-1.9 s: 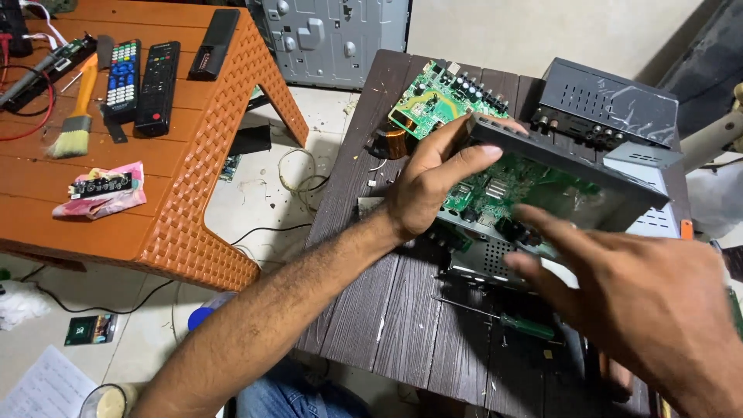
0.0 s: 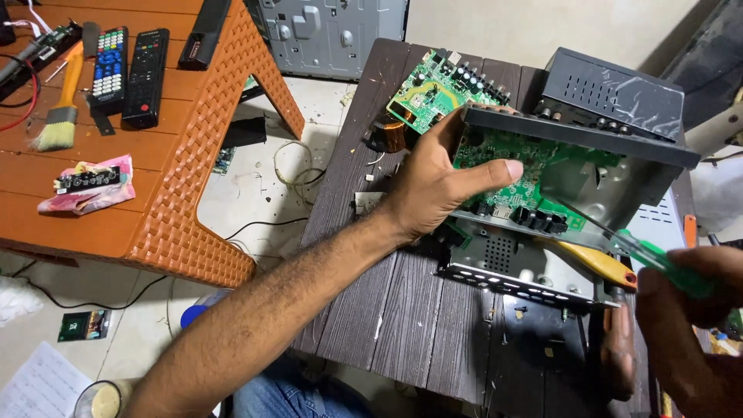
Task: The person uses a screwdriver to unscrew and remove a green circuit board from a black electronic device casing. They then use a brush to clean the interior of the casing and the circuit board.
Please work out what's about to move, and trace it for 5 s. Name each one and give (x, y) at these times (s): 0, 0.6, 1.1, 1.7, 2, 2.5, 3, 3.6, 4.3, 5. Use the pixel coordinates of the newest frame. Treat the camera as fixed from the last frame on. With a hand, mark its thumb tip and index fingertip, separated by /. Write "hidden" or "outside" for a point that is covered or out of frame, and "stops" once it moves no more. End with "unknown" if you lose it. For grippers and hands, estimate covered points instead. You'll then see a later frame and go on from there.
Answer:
open black device casing with green circuit board: (563, 180) (563, 180) (567, 182) (560, 175) (560, 179) (563, 179) (562, 175) (563, 180) (541, 173) (544, 167)
green-handled screwdriver: (621, 238) (615, 241) (607, 250) (590, 243) (577, 267) (510, 231) (512, 222) (503, 215) (505, 203) (499, 198)
left hand: (515, 165)/(508, 127) (517, 168)/(513, 129) (517, 171)/(514, 139) (509, 159)/(505, 127) (510, 154)/(507, 144) (502, 147)/(506, 137) (490, 136)/(505, 127) (495, 139)/(505, 138) (489, 144)/(502, 140) (478, 133)/(479, 143)
right hand: (652, 279)/(682, 259) (622, 263)/(616, 235) (604, 272)/(596, 245) (593, 274)/(587, 239) (571, 279)/(568, 252) (518, 272)/(516, 240) (517, 266)/(514, 228) (512, 259)/(509, 224) (519, 234)/(504, 204) (505, 227)/(504, 199)

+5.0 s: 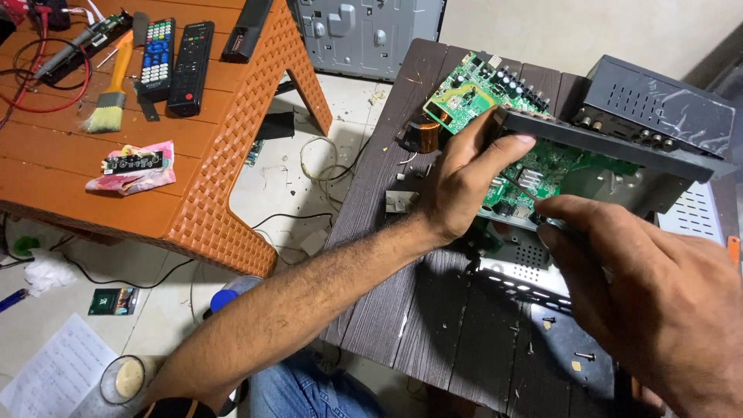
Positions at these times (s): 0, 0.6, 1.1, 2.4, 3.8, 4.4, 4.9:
open black device casing with green circuit board: (592, 176) (593, 175) (589, 171) (585, 162) (588, 167) (587, 161) (573, 151)
left hand: (524, 138)/(523, 148) (527, 141)/(520, 151) (521, 139)/(517, 144) (514, 134)/(507, 146) (514, 140)/(503, 158) (512, 135)/(503, 152) (498, 126)/(513, 125)
right hand: (546, 236)/(547, 207) (552, 227)/(546, 208) (547, 235)/(543, 209) (544, 226)/(540, 206) (551, 215)/(552, 214) (541, 210)/(552, 198) (542, 197)/(549, 195)

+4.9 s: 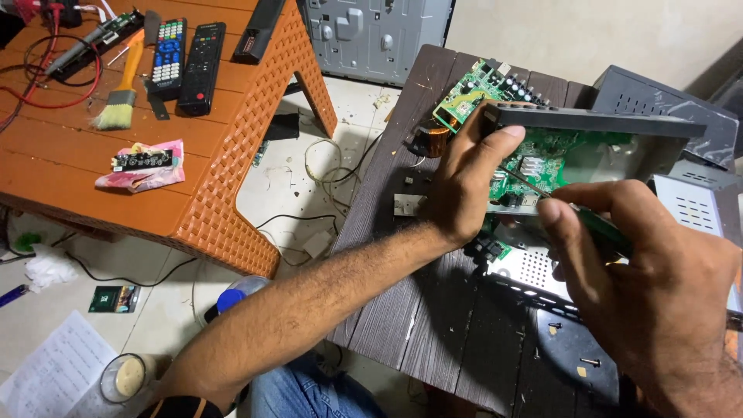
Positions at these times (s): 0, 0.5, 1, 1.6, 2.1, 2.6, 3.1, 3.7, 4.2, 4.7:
open black device casing with green circuit board: (586, 158) (590, 159) (571, 139) (589, 147) (579, 145) (579, 144) (583, 143) (581, 146) (578, 144) (574, 140)
green-handled screwdriver: (565, 203) (556, 199) (568, 172) (585, 178) (578, 187) (568, 189) (570, 187) (577, 192) (572, 194) (567, 188)
left hand: (512, 132)/(526, 131) (512, 133)/(514, 149) (483, 109)/(508, 128) (494, 110)/(538, 103) (486, 105)/(531, 102) (488, 116)/(534, 108) (493, 105)/(537, 103) (491, 105)/(533, 98) (493, 104)/(531, 98) (499, 110)/(532, 100)
right hand: (555, 202)/(561, 201) (549, 206)/(556, 205) (548, 182)/(550, 148) (577, 185)/(583, 154) (568, 189)/(584, 145) (566, 185)/(574, 145) (576, 200)/(589, 159) (570, 199)/(588, 189) (567, 197)/(577, 196) (548, 195)/(558, 187)

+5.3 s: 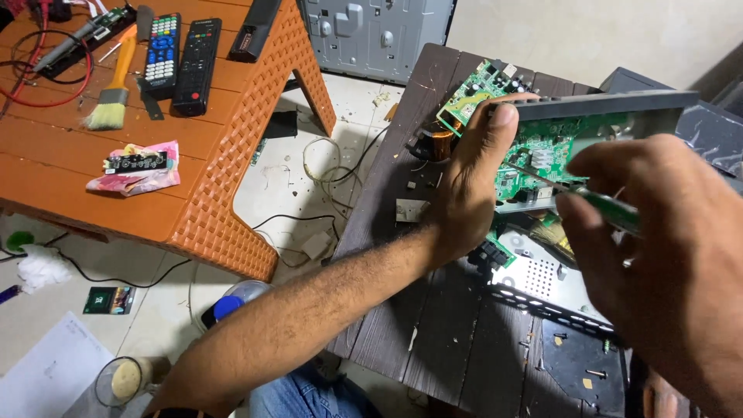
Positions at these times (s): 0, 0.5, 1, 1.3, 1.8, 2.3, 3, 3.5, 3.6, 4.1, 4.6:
open black device casing with green circuit board: (580, 149) (584, 147) (583, 151) (582, 148) (582, 148) (589, 148) (582, 148) (578, 144) (577, 143) (572, 138) (571, 129)
green-handled screwdriver: (576, 192) (575, 199) (570, 191) (567, 187) (563, 194) (567, 194) (566, 190) (559, 191) (556, 193) (558, 191) (549, 198)
left hand: (499, 112)/(539, 102) (497, 113)/(539, 103) (493, 108)/(537, 104) (492, 107)/(535, 106) (491, 107)/(534, 106) (496, 105)/(541, 96) (500, 109)/(539, 98) (499, 104)/(535, 100) (498, 105)/(534, 96) (494, 108)/(528, 95) (491, 104)/(524, 82)
right hand: (563, 197)/(584, 167) (580, 195)/(576, 172) (561, 187)/(565, 185) (579, 182)/(581, 149) (560, 203)/(574, 178) (576, 193)/(571, 191) (560, 197)/(585, 189) (546, 205)/(584, 154) (551, 204)/(584, 191) (537, 204)/(600, 215) (512, 225)/(575, 186)

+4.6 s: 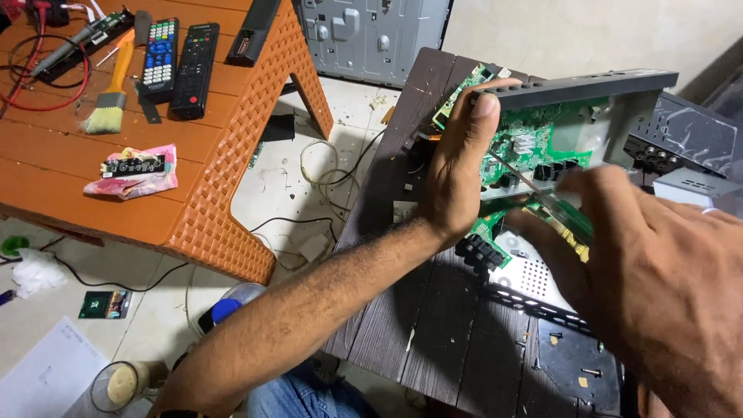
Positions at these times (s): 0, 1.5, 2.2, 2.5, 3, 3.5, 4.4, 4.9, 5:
open black device casing with green circuit board: (564, 130) (582, 143) (562, 130) (565, 128) (567, 129) (569, 125) (575, 156) (597, 182) (589, 186)
green-handled screwdriver: (543, 197) (587, 193) (557, 187) (542, 190) (554, 193) (538, 193) (661, 209) (672, 225) (680, 228)
left hand: (486, 105)/(518, 84) (505, 113)/(537, 92) (488, 103)/(518, 81) (486, 101)/(515, 75) (487, 108)/(517, 81) (490, 109)/(518, 78) (462, 90)/(524, 94) (517, 108)/(557, 59) (515, 100)/(559, 66)
right hand: (507, 225)/(569, 186) (573, 181)/(628, 154) (527, 191)/(585, 216) (520, 208)/(579, 199) (531, 189)/(569, 228) (516, 201)/(540, 213) outside/(602, 154) (732, 186)/(692, 187) (732, 176)/(675, 179)

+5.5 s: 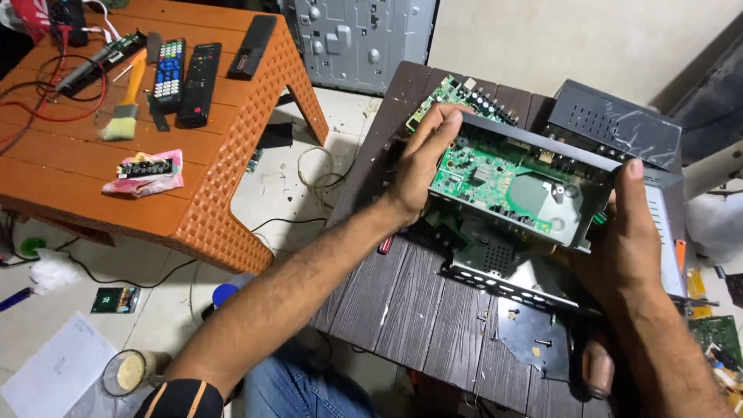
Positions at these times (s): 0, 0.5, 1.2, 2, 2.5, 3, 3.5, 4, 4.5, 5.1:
left hand: (455, 121)/(473, 120) (458, 122)/(471, 128) (454, 121)/(461, 123) (457, 122)/(475, 127) (458, 122)/(474, 126) (459, 121)/(484, 118) (457, 120)/(487, 126) (458, 120)/(489, 125) (458, 118)/(490, 131) (458, 123)/(490, 134)
right hand: (634, 161)/(573, 162) (633, 159)/(574, 162) (629, 162)/(571, 161) (630, 161)/(575, 163) (629, 161)/(580, 160) (630, 162)/(575, 155) (629, 162)/(571, 158) (628, 162)/(569, 153) (626, 162)/(567, 157) (623, 165)/(561, 153)

